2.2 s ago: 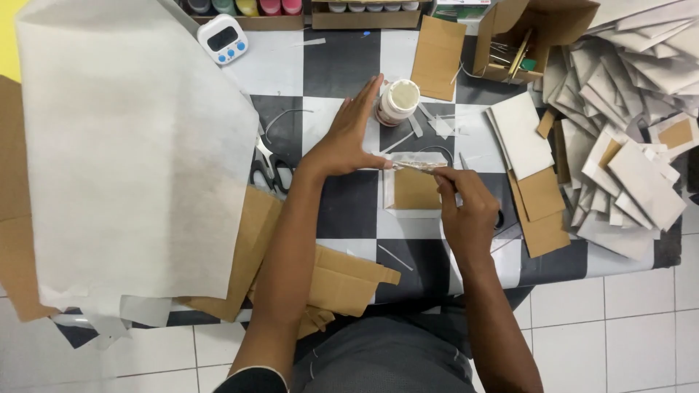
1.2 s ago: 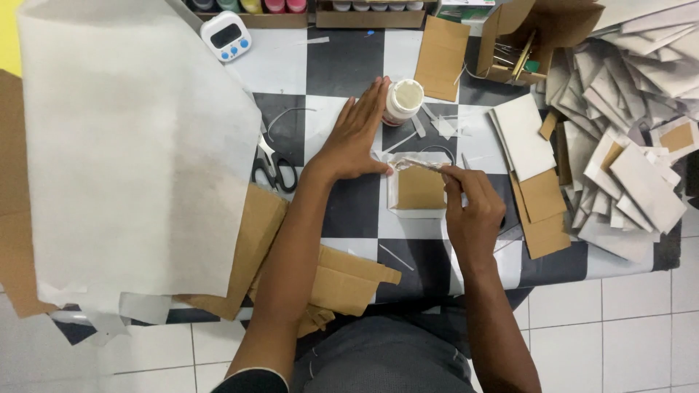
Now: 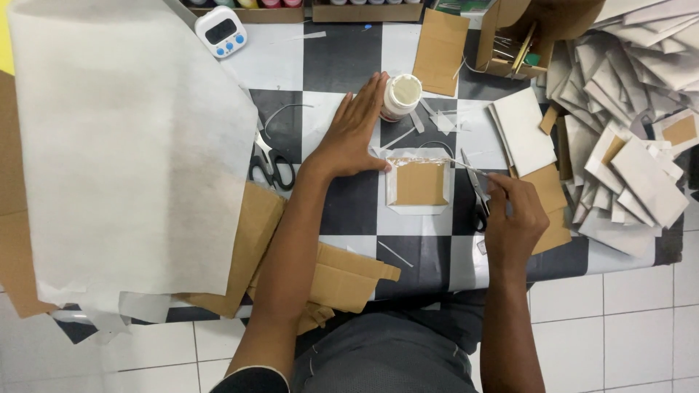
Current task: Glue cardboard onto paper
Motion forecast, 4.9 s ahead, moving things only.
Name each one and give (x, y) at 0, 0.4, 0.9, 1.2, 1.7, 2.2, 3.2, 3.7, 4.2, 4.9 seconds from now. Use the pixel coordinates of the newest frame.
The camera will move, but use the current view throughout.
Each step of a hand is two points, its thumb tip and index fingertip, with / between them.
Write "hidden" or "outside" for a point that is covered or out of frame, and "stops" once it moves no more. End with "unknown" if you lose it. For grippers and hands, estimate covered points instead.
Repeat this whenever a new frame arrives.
wooden glue stick: (467, 167) (465, 173) (426, 171) (418, 170) (416, 174) (412, 177) (455, 177) (458, 179) (464, 176) (451, 180)
right hand: (497, 180)/(491, 176) (489, 186)/(483, 183) (446, 182)/(443, 178) (438, 182)/(434, 180) (436, 190)/(432, 187) (428, 192)/(425, 188) (475, 194)/(473, 189) (475, 195)/(474, 192) (481, 196)/(485, 189) (466, 200)/(470, 191)

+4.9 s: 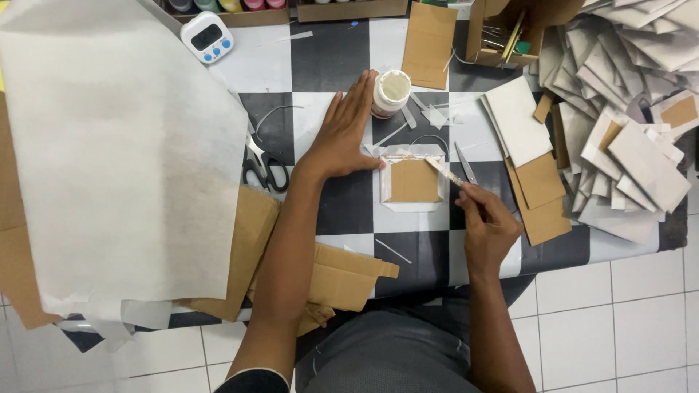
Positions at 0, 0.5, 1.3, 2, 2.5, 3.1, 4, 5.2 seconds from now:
wooden glue stick: (447, 174) (425, 169) (418, 92) (412, 103) stops
cardboard rectangle with white paper border: (414, 180) (412, 180) (410, 184) (410, 185) (410, 185) (401, 192) stops
left hand: (386, 169)/(373, 77) (384, 169)/(371, 77) (391, 171)/(373, 79) (354, 94)/(353, 109) (393, 134)/(379, 158) (395, 194)/(401, 144) (395, 195)/(396, 166) (384, 193)/(394, 174)
right hand: (462, 194)/(465, 184) (442, 190)/(444, 181) (428, 100)/(407, 95) (435, 127)/(441, 94) (431, 166)/(437, 139) (409, 197)/(405, 157) (410, 197)/(407, 167) (408, 197)/(418, 165)

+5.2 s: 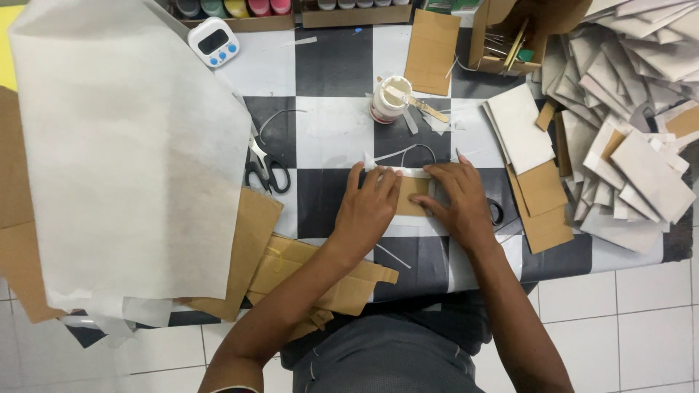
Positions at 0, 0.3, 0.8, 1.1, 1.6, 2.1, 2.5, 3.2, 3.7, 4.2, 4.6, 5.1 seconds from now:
cardboard rectangle with white paper border: (406, 196) (402, 198) (399, 210) (397, 214) (402, 210) (399, 209) (399, 209) (399, 210) (403, 211) (409, 213) stops
thin white paper strip: (393, 153) (393, 153) (389, 158) (387, 161) (341, 148) stops
left hand: (388, 193)/(398, 176) (380, 177)/(376, 166) (396, 183)/(396, 179) (372, 167)/(385, 158) (405, 196)/(404, 194) (407, 196)/(403, 191) (406, 195)/(404, 190) (408, 192)/(404, 191) (397, 185)/(400, 189) (391, 189)/(403, 180) (393, 181)/(406, 177) (391, 174)/(409, 166)
right hand: (413, 198)/(423, 167) (414, 199)/(421, 168) (409, 213)/(412, 171) (407, 219)/(409, 175) (418, 219)/(413, 176) (418, 199)/(408, 173) (420, 194)/(412, 157) (422, 192)/(414, 152) (425, 193)/(420, 153) (422, 196)/(418, 164) stops

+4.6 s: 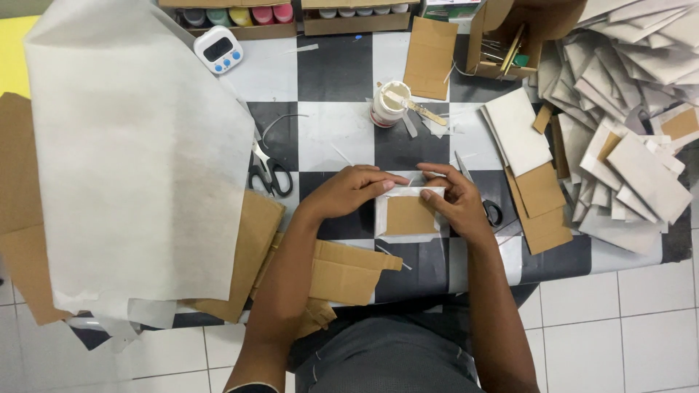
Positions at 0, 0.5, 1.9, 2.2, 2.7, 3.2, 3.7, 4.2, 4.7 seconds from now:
left hand: (392, 184)/(405, 180) (390, 177)/(408, 169) (392, 191)/(405, 182) (391, 199)/(408, 180) (393, 209)/(407, 178) (387, 208)/(408, 180) (396, 210)/(405, 186) (385, 167)/(391, 179) (394, 175)/(398, 183)

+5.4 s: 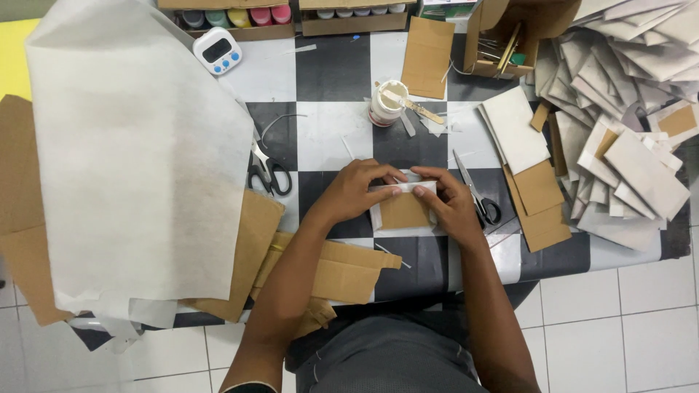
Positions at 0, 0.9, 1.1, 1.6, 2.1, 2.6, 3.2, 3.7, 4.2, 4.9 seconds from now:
cardboard rectangle with white paper border: (404, 211) (402, 211) (401, 212) (400, 211) (398, 212) (398, 212) (404, 190) (411, 192) (407, 202) (406, 200)
left hand: (401, 191)/(405, 179) (402, 190)/(405, 183) (404, 194)/(406, 184) (403, 194)/(406, 182) (402, 195)/(406, 183) (401, 194)/(407, 182) (387, 163)/(395, 157) (393, 181)/(402, 158) (398, 185)/(406, 165) (378, 152)/(386, 156)
right hand: (419, 191)/(416, 170) (424, 187)/(414, 169) (425, 185)/(417, 167) (429, 182)/(419, 164) (428, 184)/(424, 163) (429, 183)/(426, 161) (428, 183)/(434, 157) (434, 181)/(439, 160) (418, 189)/(418, 169) (418, 188)/(419, 170)

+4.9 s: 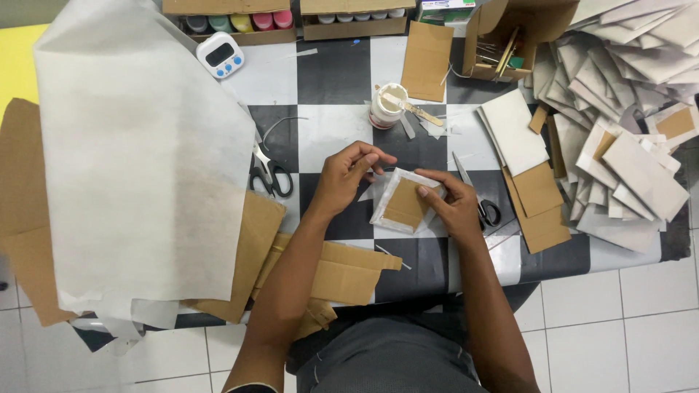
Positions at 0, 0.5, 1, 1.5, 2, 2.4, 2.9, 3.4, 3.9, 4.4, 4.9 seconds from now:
wooden glue stick: (413, 109) (413, 109) (411, 110) (447, 137) (419, 176) (421, 179) (425, 144) (403, 133) stops
cardboard rectangle with white paper border: (406, 202) (401, 191) (393, 194) stops
white glue jar: (388, 106) (388, 106) (388, 106) (388, 106) (388, 106) (392, 111) (394, 123) stops
left hand: (377, 153)/(385, 158) (365, 145)/(368, 172) (365, 143)/(370, 127) (395, 165)/(389, 132) (382, 140)/(361, 113) (400, 133)/(387, 90) (396, 134)/(394, 106) (392, 135)/(396, 111) stops
right hand: (418, 190)/(418, 172) (427, 179)/(424, 162) (436, 123)/(440, 105) (481, 149)/(479, 143) (447, 188)/(448, 182) (448, 191)/(450, 188) (444, 161)/(443, 161) (404, 135)/(402, 142) (406, 138)/(401, 144) (403, 135)/(398, 140) (411, 137)/(402, 143)

